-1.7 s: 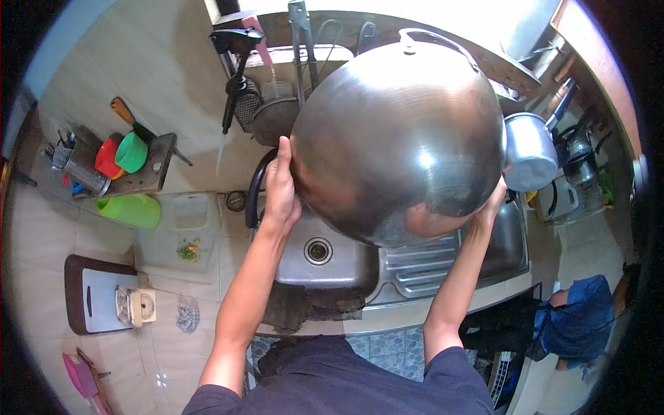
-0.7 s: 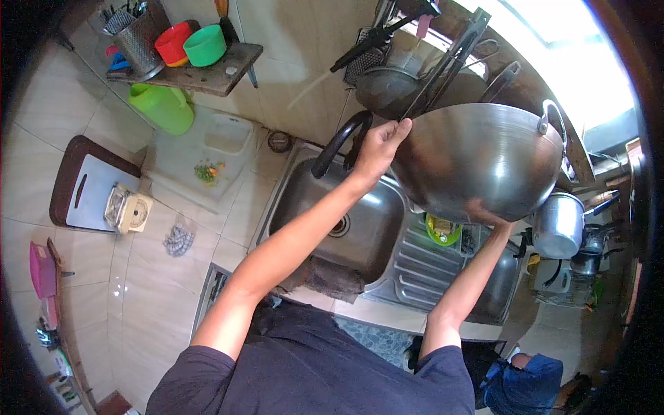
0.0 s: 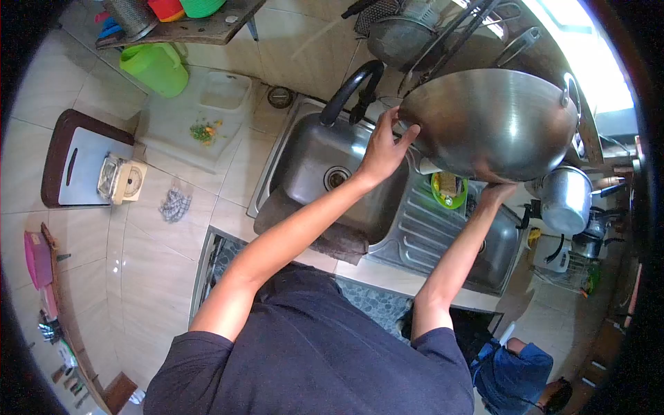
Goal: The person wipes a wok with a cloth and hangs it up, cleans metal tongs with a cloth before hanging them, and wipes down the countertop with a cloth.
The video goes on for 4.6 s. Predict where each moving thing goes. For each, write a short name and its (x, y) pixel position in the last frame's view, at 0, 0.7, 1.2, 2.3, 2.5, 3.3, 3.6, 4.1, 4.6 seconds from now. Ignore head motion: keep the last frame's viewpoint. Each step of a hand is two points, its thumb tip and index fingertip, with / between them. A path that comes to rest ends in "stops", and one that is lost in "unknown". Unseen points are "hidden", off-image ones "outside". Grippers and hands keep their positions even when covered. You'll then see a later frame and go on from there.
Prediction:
metal tongs: (449, 44) (449, 44) (447, 40) (177, 247) (173, 275) (167, 277) (154, 300) (125, 313) (129, 310)
grey checkered cloth: (175, 201) (175, 201) (175, 201) (175, 201) (175, 201) (175, 201) (175, 201) (175, 201) (182, 238)
left hand: (418, 130)/(398, 109) (369, 174)/(367, 165) (267, 237)/(275, 238) (175, 284)/(161, 261) (175, 289)/(161, 272) (160, 303)/(181, 284) (162, 300)/(164, 289) (158, 337)/(157, 332) (163, 338)/(158, 329)
right hand: (518, 172)/(513, 157) (495, 27)/(519, 36) (457, 4)/(485, 28) (168, 258)/(179, 244) (165, 286)/(168, 272) (187, 298)/(166, 290) (194, 314)/(178, 322) (177, 229)/(151, 222) (166, 246)/(164, 243)

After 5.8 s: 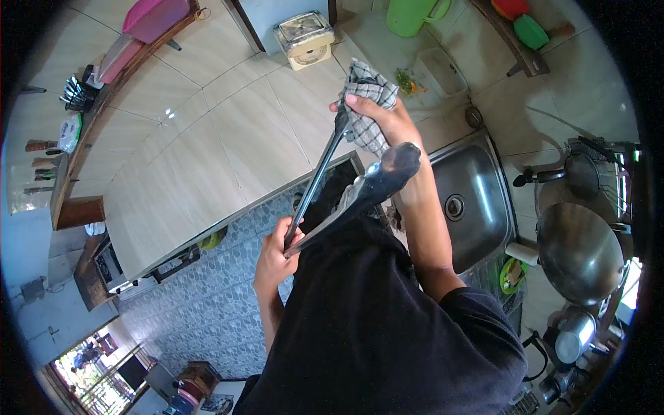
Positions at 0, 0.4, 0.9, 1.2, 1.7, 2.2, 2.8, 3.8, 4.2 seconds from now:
metal tongs: (330, 192) (306, 189) (320, 182) (331, 186) (352, 190) (373, 207) (386, 155) (388, 148) (391, 162)
grey checkered cloth: (368, 104) (414, 93) (391, 131) (421, 105) (351, 122) (372, 104) (429, 123) (383, 169) (439, 135)
left hand: (302, 236)/(298, 223) (304, 245)/(316, 237) (298, 236)/(331, 253) (303, 233)/(337, 254) (312, 235)/(345, 268) (325, 234)/(361, 272) (339, 229)/(356, 209) (357, 213)/(342, 191) (360, 218)/(348, 198)
right hand: (350, 96)/(346, 92) (409, 85)/(392, 76) (400, 132)/(373, 109) (428, 81)/(405, 83) (366, 113)/(343, 112) (369, 88)/(355, 93) (445, 111)/(432, 105) (387, 160)/(381, 153) (457, 118)/(437, 105)

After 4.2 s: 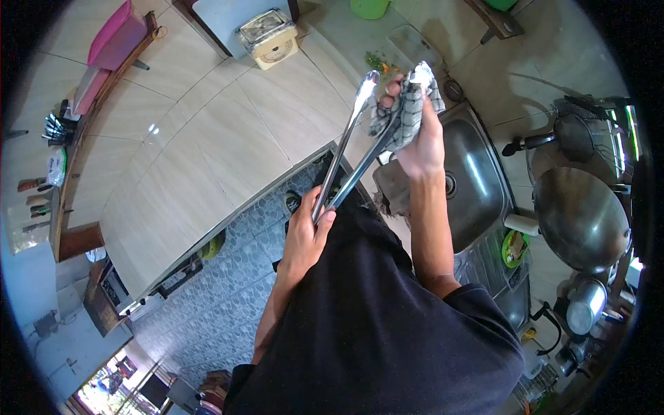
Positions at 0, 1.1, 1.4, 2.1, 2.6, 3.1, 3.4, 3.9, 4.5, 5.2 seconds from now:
metal tongs: (360, 147) (320, 144) (316, 153) (262, 153) (269, 164) (248, 172) (270, 170) (265, 174) (288, 182) (307, 173)
grey checkered cloth: (409, 112) (345, 156) (365, 130) (304, 207) (326, 215) (367, 192) (345, 203) (355, 196) (358, 200) (371, 194)
left hand: (334, 209)/(321, 190) (291, 199)/(314, 200) (277, 200)/(314, 209) (241, 175)/(259, 163) (243, 165)/(284, 144) (207, 165)/(240, 160) (220, 163)/(253, 165) (220, 171)/(252, 166) (242, 163)/(275, 166) (260, 161)/(299, 151)
right hand: (419, 90)/(395, 79) (341, 135)/(338, 142) (360, 107)/(357, 115) (292, 213)/(287, 205) (314, 234)/(309, 228) (376, 171)/(352, 179) (338, 198)/(329, 170) (345, 202)/(343, 179) (345, 219)/(343, 209) (378, 174)/(372, 173)

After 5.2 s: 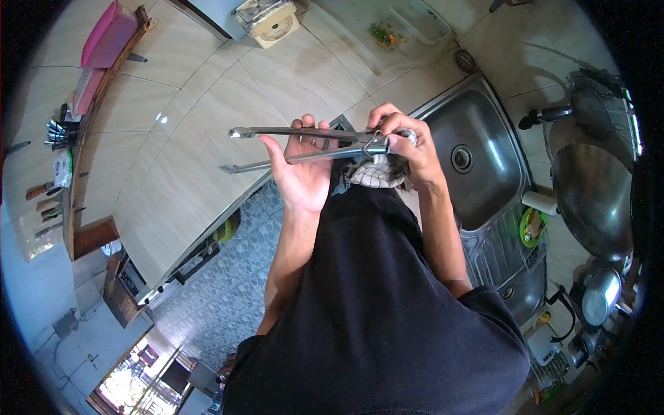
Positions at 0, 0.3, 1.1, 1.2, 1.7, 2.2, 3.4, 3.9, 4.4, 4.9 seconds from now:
metal tongs: (308, 146) (295, 161) (462, 125) (484, 126) (516, 139) (536, 151) (475, 99) (490, 118) (525, 134) (547, 161)
grey checkered cloth: (378, 166) (383, 169) (461, 162) (475, 167) (505, 165) (528, 175) (469, 122) (367, 116) stops
left hand: (258, 138)/(300, 125) (251, 166)/(279, 146) (422, 179)/(416, 157) (443, 178)/(437, 157) (532, 161)/(545, 124) (552, 163)/(565, 127) (474, 92)/(469, 46) (495, 123)/(499, 72) (536, 139)/(538, 103) (563, 154)/(567, 126)
right hand: (385, 144)/(379, 144) (392, 168)/(368, 130) (461, 134)/(460, 116) (472, 136)/(474, 124) (487, 152)/(501, 140) (510, 163)/(531, 130) (456, 133)/(465, 125) (510, 146)/(489, 88) (533, 154)/(508, 112) (565, 162)/(537, 154)

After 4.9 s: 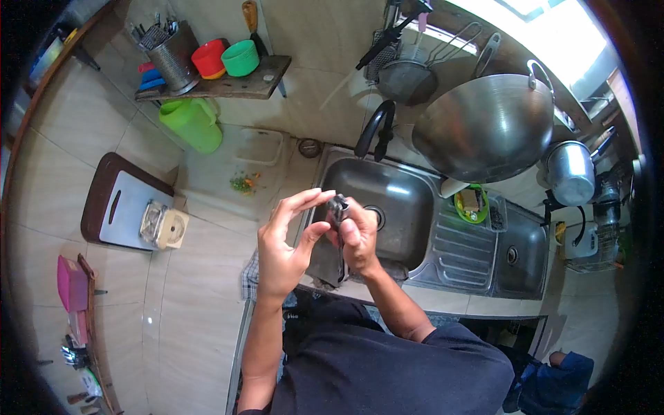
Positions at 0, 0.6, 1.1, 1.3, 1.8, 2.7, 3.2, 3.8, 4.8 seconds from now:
metal tongs: (338, 228) (425, 80) (420, 82) (421, 84) (426, 92) (420, 86) (424, 82) (420, 92) (430, 100)
left hand: (328, 222)/(317, 194) (304, 209)/(300, 194) (304, 211)/(300, 197) (304, 213)/(301, 199) (302, 226)/(299, 210) (314, 233)/(310, 217) (318, 236)/(314, 220) (299, 247)/(295, 234) (272, 278)/(258, 267)
right hand: (344, 218)/(337, 225) (474, 30)/(453, 33) (463, 28)/(442, 35) (464, 30)/(440, 34) (466, 28)/(447, 35) (469, 35)/(440, 35) (460, 22)/(447, 28) (451, 24)/(439, 50) (297, 302)/(284, 291)

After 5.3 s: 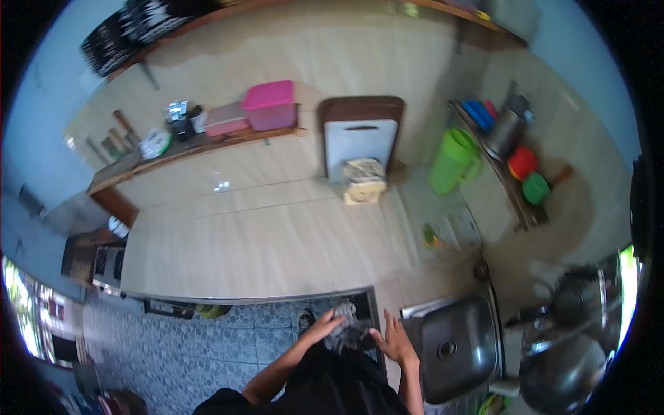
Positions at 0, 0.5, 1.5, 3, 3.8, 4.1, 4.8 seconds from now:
grey checkered cloth: (348, 325) (314, 324) outside (128, 394) (165, 377) (214, 316) (165, 261)
left hand: (345, 317)/(344, 308) (315, 328)/(310, 317) outside (133, 387)/(131, 382) (155, 373)/(154, 368) (181, 382)/(181, 384) (164, 355)/(171, 358)
right hand: (371, 331)/(386, 311) (313, 322)/(329, 314) outside (137, 383)/(129, 386) (173, 372)/(177, 368) (225, 310)/(228, 301) (178, 259)/(174, 253)

